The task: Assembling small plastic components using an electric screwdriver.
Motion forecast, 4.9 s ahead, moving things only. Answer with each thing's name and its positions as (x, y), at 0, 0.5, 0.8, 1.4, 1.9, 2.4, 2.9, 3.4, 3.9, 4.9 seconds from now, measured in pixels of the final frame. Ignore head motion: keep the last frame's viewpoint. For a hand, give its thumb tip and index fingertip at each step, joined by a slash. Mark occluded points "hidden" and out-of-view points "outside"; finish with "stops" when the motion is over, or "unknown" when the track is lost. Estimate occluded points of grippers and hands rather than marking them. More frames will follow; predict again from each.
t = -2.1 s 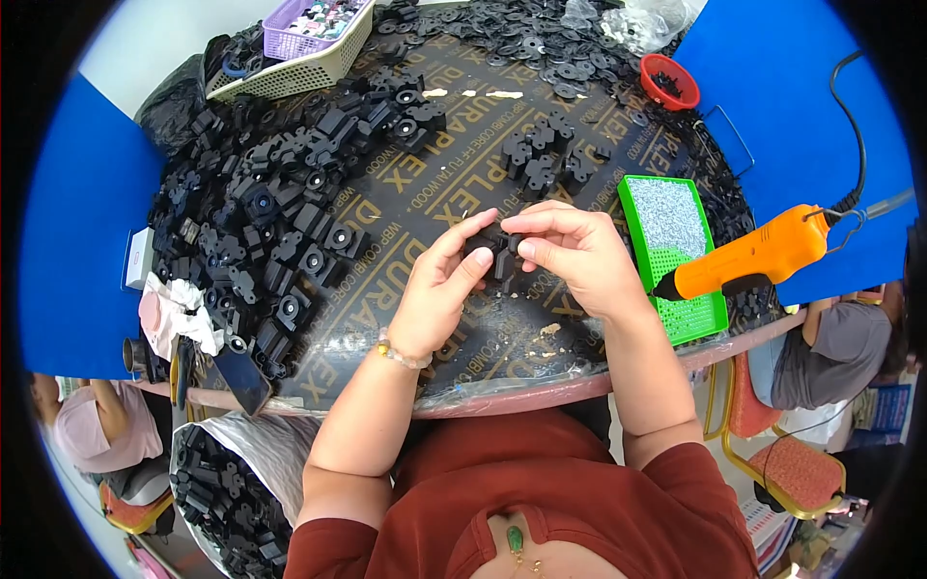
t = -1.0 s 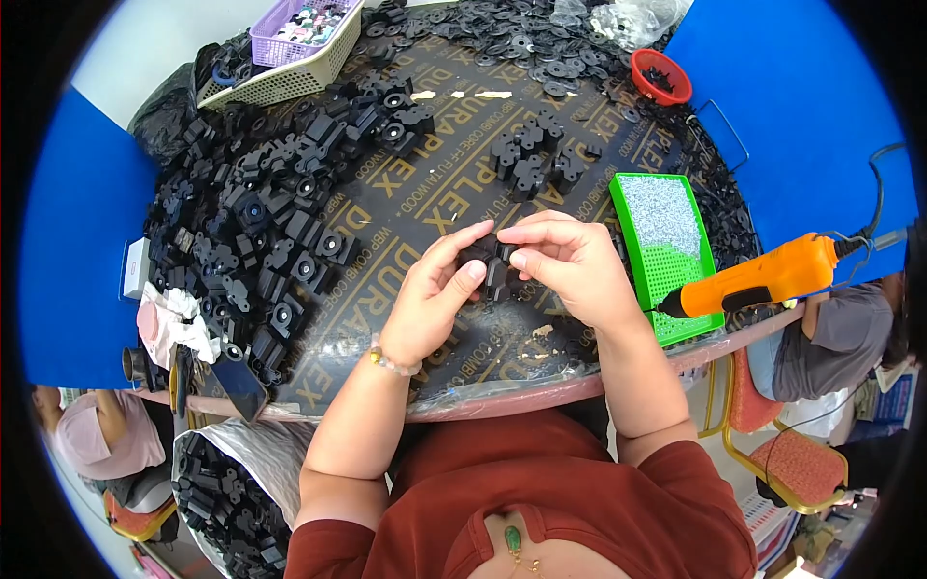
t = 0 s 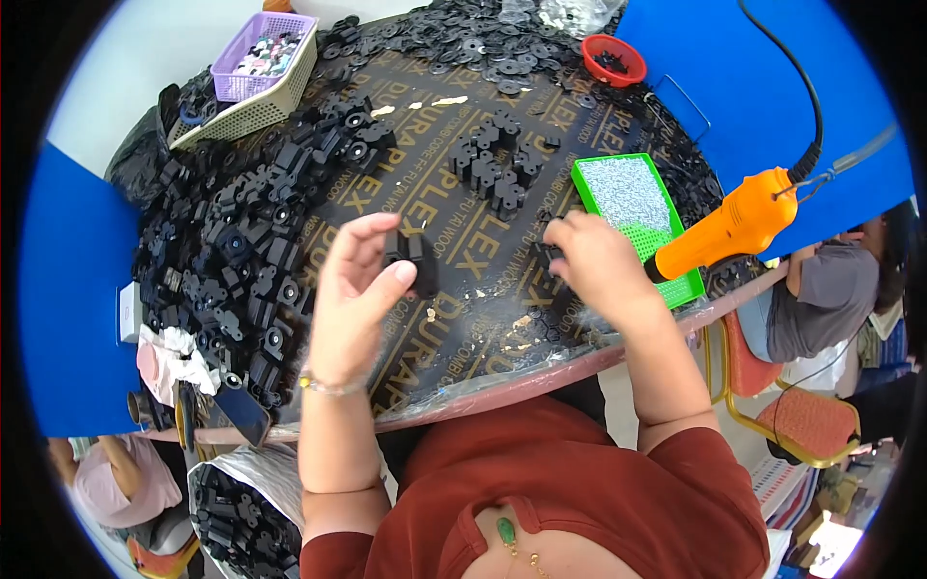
black plastic housing: (410, 261) (482, 267) (495, 269) (450, 205) (471, 185) stops
black plastic housing: hidden hidden hidden hidden hidden (482, 273) (473, 290) (476, 285) (492, 285) (480, 211)
flat black plastic cover: hidden (528, 256) (492, 264) (527, 300) (552, 326) (537, 291) (503, 283) (501, 281) (506, 290) hidden
left hand: (411, 264)/(398, 219) (462, 267)/(464, 241) (479, 282)/(472, 242) (448, 233)/(462, 200) (353, 162)/(361, 143) (465, 272)/(464, 235) (452, 289)/(461, 256) (464, 305)/(459, 258) (481, 307)/(471, 257) (409, 206)/(397, 164)
right hand: (558, 262)/(555, 239) (533, 270)/(535, 243) (509, 277)/(499, 252) (536, 290)/(544, 274) (547, 341)/(555, 315) (555, 299)/(548, 289) (527, 287)/(515, 278) (526, 284)/(509, 277) (524, 295)/(528, 276) (584, 275)/(591, 258)

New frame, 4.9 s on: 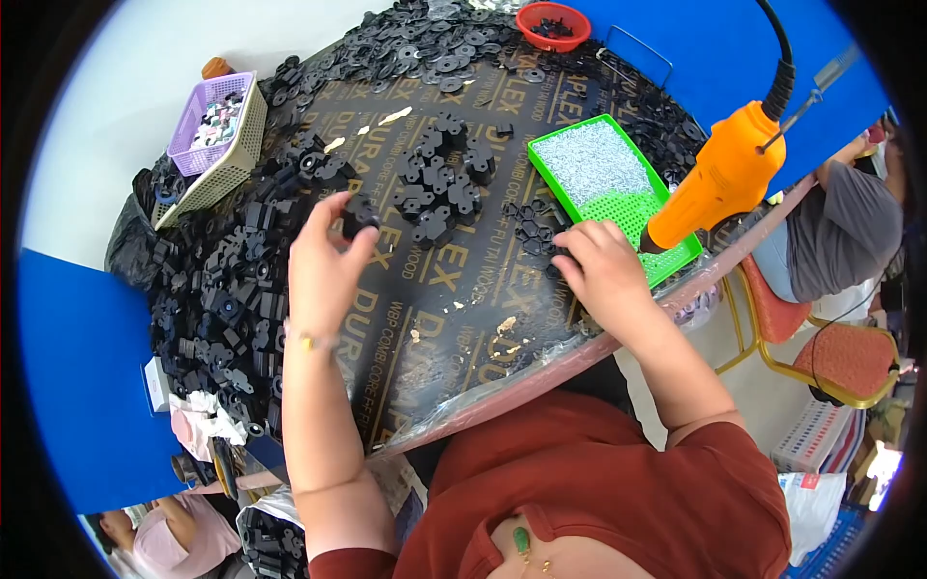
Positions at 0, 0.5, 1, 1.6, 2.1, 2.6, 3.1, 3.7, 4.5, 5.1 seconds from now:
orange electric screwdriver: (720, 177) (720, 177) (720, 177) (720, 177) (720, 177) (720, 177) (720, 177) (710, 164) (706, 179) (656, 240)
black plastic housing: (359, 216) (439, 298) (433, 310) (443, 307) (452, 307) (452, 311) (476, 320) (488, 301) (494, 303) (498, 300)
flat black plastic cover: hidden hidden (483, 270) (466, 293) (464, 293) (461, 298) hidden hidden hidden hidden
left hand: (366, 237)/(346, 200) (437, 318)/(417, 282) (432, 324)/(424, 280) (440, 327)/(423, 280) (450, 329)/(429, 283) (450, 332)/(430, 286) (479, 339)/(476, 300) (501, 318)/(479, 273) (503, 320)/(486, 280) (510, 318)/(492, 277)
right hand: (560, 261)/(562, 243) (538, 247)/(529, 236) (510, 281)/(493, 253) (489, 295)/(470, 276) (494, 300)/(474, 274) (489, 310)/(468, 283) (730, 286)/(793, 184) (660, 180)/(671, 144) (656, 186)/(668, 160) (592, 287)/(579, 210)

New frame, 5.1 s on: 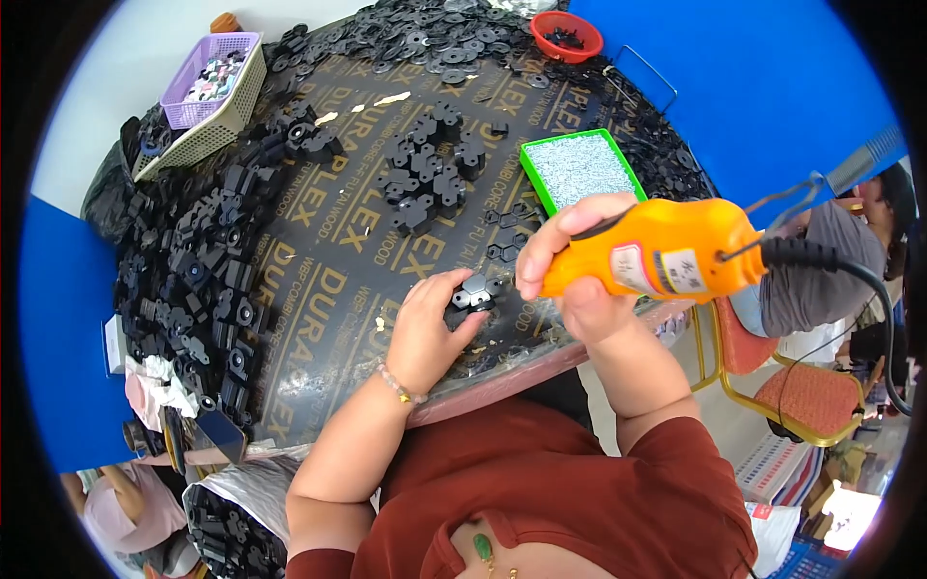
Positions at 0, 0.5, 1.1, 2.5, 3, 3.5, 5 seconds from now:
orange electric screwdriver: (649, 253) (578, 215) (692, 208) (641, 268) (579, 254) (718, 252) (578, 214)
black plastic housing: (414, 213) (414, 213) (414, 213) (414, 213) (414, 213) (414, 213) (471, 289)
black plastic housing: (471, 298) (471, 297) (471, 303) (474, 308) (472, 310) (403, 284) (401, 276)
left hand: (481, 317)/(468, 274) (478, 318)/(467, 276) (486, 325)/(465, 271) (486, 328)/(477, 281) (486, 328)/(479, 286) (429, 298)/(389, 253) (470, 310)/(459, 278)
right hand: (580, 291)/(573, 215) (492, 265)/(497, 218) (644, 240)/(608, 175) (595, 334)/(544, 242) (514, 316)/(506, 258) (690, 287)/(640, 210) (513, 269)/(498, 203)

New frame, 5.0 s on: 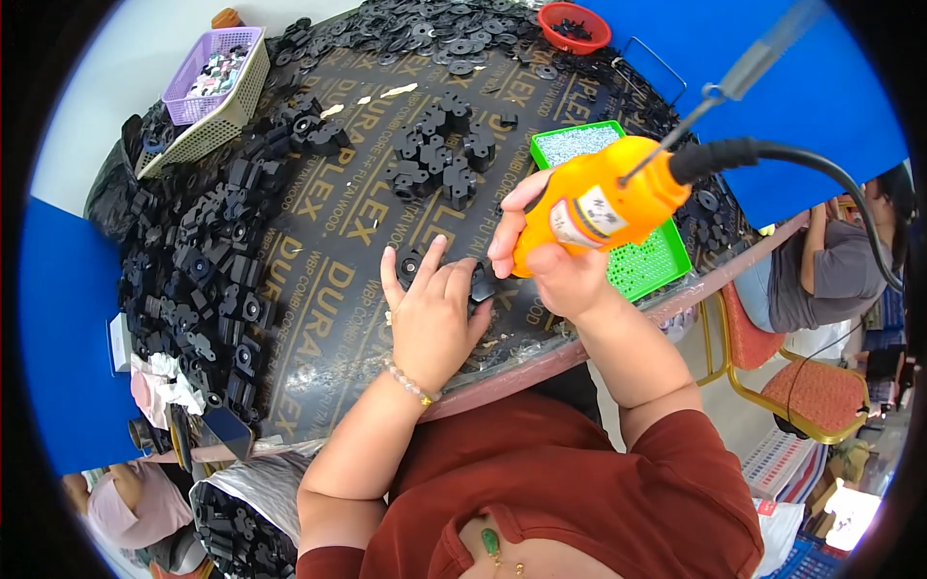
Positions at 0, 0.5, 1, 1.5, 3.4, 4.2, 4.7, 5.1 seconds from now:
orange electric screwdriver: (597, 206) (551, 185) (713, 199) (718, 214) (590, 178) (713, 206) (714, 220) (721, 226)
black plastic housing: (410, 179) (410, 179) (410, 179) (410, 179) (410, 179) (410, 175) (483, 305) (480, 300)
black plastic housing: (482, 282) (488, 295) (533, 281) (528, 313) (496, 275) (416, 276) (367, 277) (367, 277)
left hand: (481, 303)/(470, 271) (490, 311)/(473, 283) (509, 320)/(531, 262) (508, 336)/(518, 290) (497, 299)/(481, 259) (404, 209)/(399, 165) (483, 325)/(475, 281) (486, 324)/(473, 279)
right hand: (530, 262)/(512, 194) (475, 251)/(484, 202) (672, 224)/(653, 179) (688, 230)/(667, 185) (516, 230)/(514, 196) (682, 220)/(666, 181) (679, 231)/(664, 193) (691, 243)/(674, 197)

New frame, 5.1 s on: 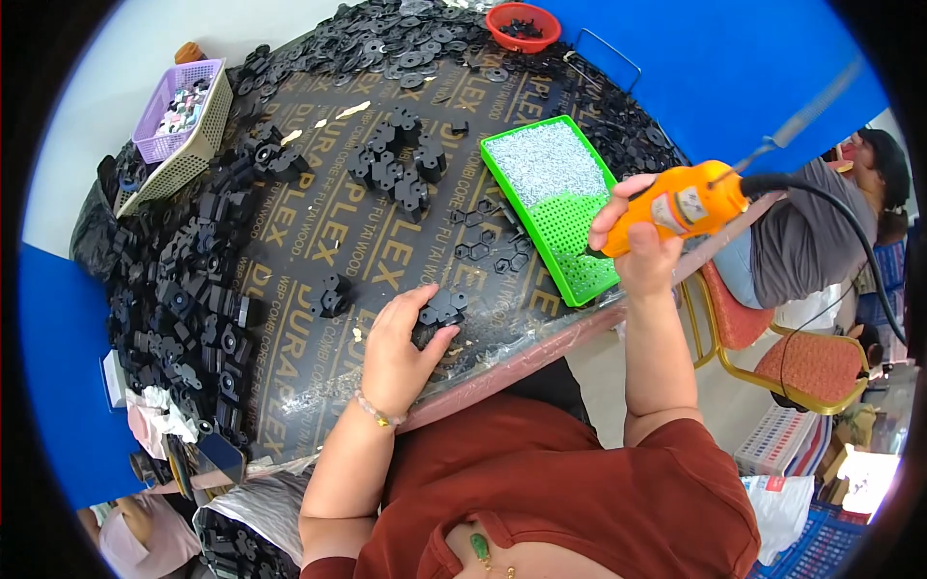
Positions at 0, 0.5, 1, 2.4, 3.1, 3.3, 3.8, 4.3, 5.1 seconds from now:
orange electric screwdriver: (675, 208) (583, 237) (520, 240) (697, 223) (505, 222) (471, 204) (548, 226) (668, 193) (677, 211)
black plastic housing: (411, 194) (411, 194) (411, 194) (411, 194) (411, 194) (411, 194) (411, 194) (424, 237) (444, 302)
black plastic housing: (442, 310) (442, 311) hidden (442, 313) (445, 317) (448, 315) (421, 304) (389, 295) (338, 280)
right hand: (642, 230)/(624, 185) (530, 311)/(475, 225) (454, 315)/(444, 252) (676, 252)/(639, 186) (433, 301)/(416, 222) (401, 297)/(400, 236) (469, 291)/(432, 188) (627, 204)/(622, 168) (626, 225)/(629, 189)

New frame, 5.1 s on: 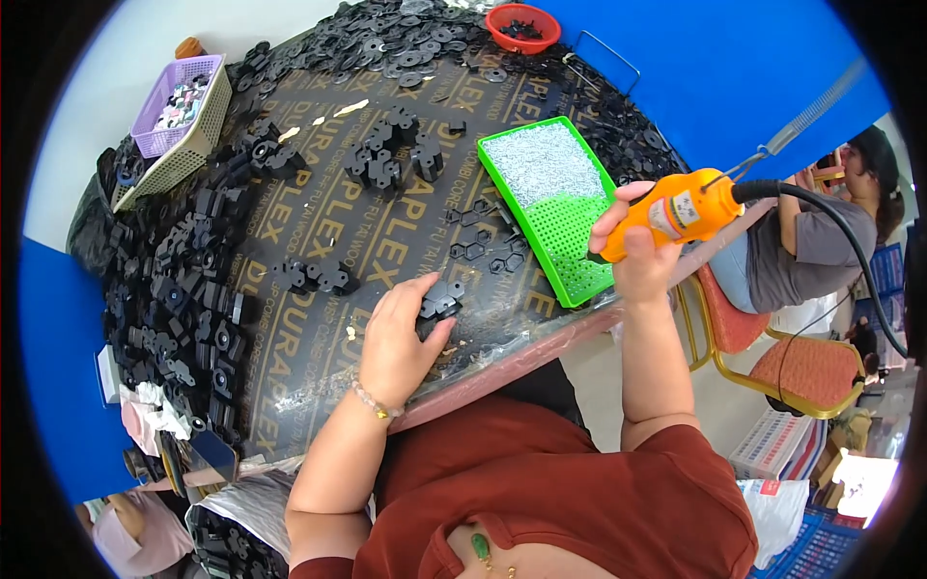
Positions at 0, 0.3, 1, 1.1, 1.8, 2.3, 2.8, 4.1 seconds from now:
orange electric screwdriver: (674, 213) (705, 235) (524, 213) (524, 200) (669, 181) (703, 218) (534, 213) (547, 237)
left hand: (447, 325)/(434, 279) (446, 326)/(437, 280) (451, 328)/(442, 283) (452, 328)/(442, 283) (458, 330)/(413, 257) (460, 337)/(418, 259) (464, 334)/(422, 261) (452, 319)/(427, 279)
right hand: (622, 226)/(625, 190) (687, 269)/(640, 188) (460, 280)/(448, 224) (441, 273)/(446, 222) (621, 190)/(621, 164) (675, 244)/(642, 174) (468, 286)/(436, 203) (500, 320)/(441, 224)

